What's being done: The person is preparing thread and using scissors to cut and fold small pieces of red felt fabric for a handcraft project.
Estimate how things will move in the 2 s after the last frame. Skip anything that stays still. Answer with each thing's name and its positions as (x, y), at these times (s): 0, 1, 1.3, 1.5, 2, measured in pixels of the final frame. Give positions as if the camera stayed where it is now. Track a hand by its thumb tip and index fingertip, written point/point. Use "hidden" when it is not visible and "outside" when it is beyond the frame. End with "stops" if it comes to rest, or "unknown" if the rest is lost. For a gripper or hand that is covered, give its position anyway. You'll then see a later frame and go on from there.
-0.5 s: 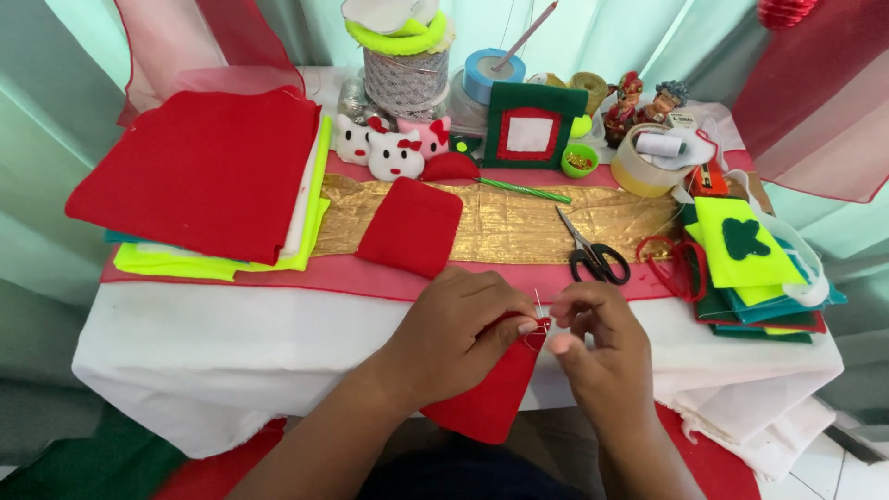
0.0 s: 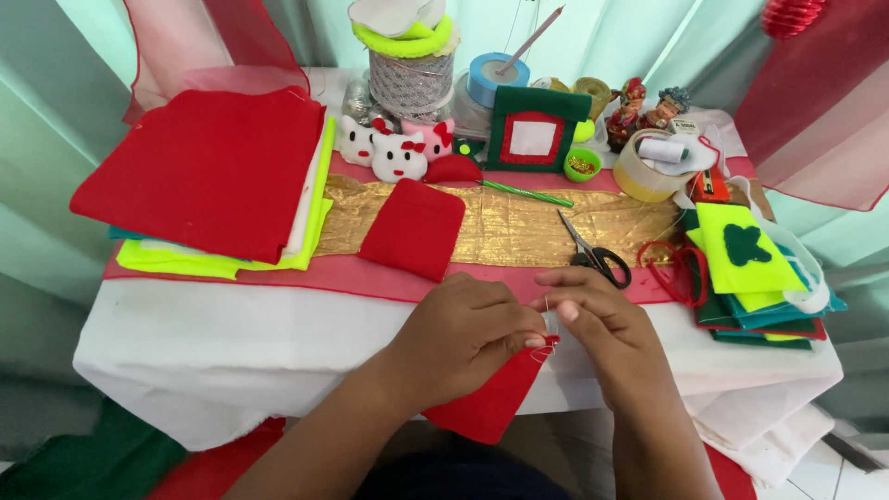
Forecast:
sewing needle with thread: (549, 314) hidden hidden hidden (567, 325)
left hand: (534, 331)/(538, 335) (538, 332)/(546, 318) (537, 331)/(549, 312) (533, 330)/(545, 316) (535, 333)/(539, 322)

